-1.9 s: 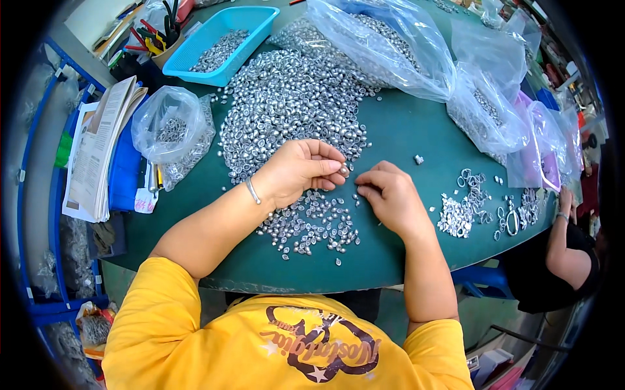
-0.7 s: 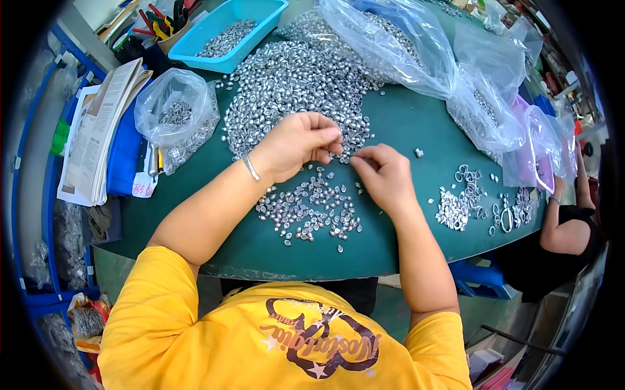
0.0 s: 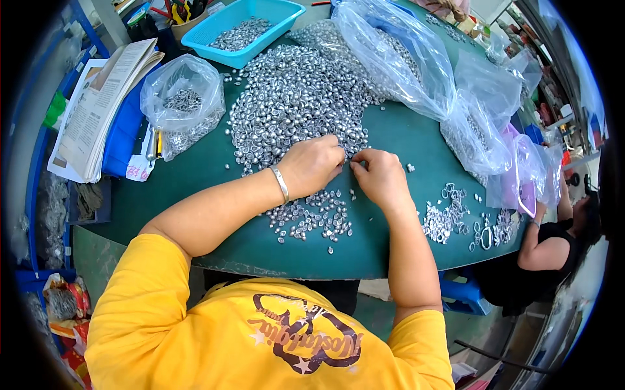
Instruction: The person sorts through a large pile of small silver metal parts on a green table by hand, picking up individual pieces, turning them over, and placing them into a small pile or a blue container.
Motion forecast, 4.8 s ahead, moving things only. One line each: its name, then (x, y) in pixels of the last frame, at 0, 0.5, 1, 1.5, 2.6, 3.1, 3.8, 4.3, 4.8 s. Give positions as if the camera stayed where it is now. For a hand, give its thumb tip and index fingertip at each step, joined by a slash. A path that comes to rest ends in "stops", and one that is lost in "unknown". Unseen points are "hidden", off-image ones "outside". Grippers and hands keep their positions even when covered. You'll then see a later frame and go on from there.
handful of small silver metal parts: hidden hidden (334, 147) hidden hidden (335, 130) (315, 140) (311, 164) (301, 152)
handful of small silver metal parts: hidden hidden (381, 170) (367, 173) hidden hidden (395, 165) (355, 176) (352, 186)
left hand: (338, 168)/(335, 164) (335, 139)/(335, 137) (341, 150)/(338, 151) (330, 159)/(328, 156) (334, 156)/(331, 154) (341, 133)/(341, 136) (330, 126)/(334, 124) (316, 170)/(318, 167) (322, 159)/(323, 158)
right hand: (357, 164)/(356, 160) (358, 158)/(356, 156) (371, 155)/(364, 156) (361, 158)/(355, 159) (346, 159)/(346, 155) (370, 151)/(369, 155) (388, 151)/(383, 149) (337, 173)/(335, 170) (332, 182)/(330, 177)

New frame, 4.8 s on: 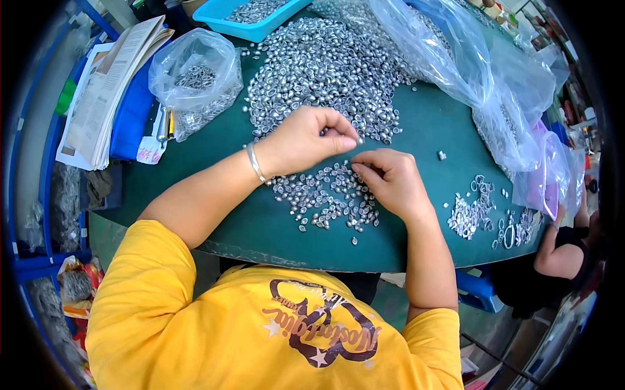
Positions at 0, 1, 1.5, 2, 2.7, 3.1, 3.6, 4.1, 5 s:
handful of small silver metal parts: (325, 132) (326, 143) (326, 149) (345, 164) (326, 143) (327, 136) (343, 142) (337, 137) (326, 131)
handful of small silver metal parts: (379, 172) (374, 167) (390, 164) (406, 161) (419, 161) (414, 166) (408, 162) (408, 165) (409, 170)
left hand: (347, 141)/(349, 140) (336, 166)/(336, 162) (341, 159)/(345, 155) (353, 169)/(354, 166) (337, 130)/(342, 128) (352, 152)/(352, 147) (360, 148)/(361, 150) (353, 173)/(352, 167) (346, 144)/(348, 143)
right hand: (358, 165)/(356, 161) (363, 161)/(358, 161) (373, 174)/(371, 169) (383, 163)/(382, 161) (403, 143)/(400, 145) (403, 146)/(393, 146) (388, 164)/(385, 162) (384, 179)/(381, 175) (393, 158)/(389, 159)

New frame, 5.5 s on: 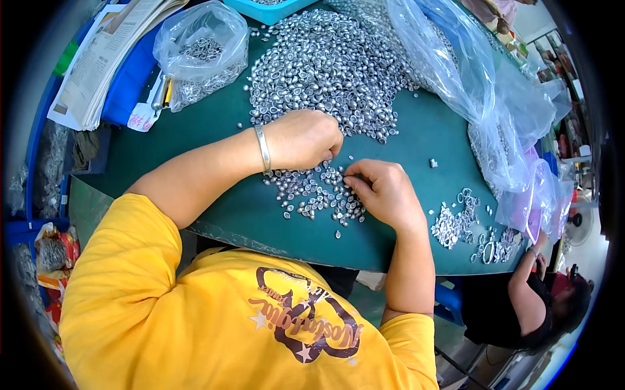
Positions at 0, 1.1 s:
right hand: (352, 179)/(353, 173) (393, 147)/(387, 148)

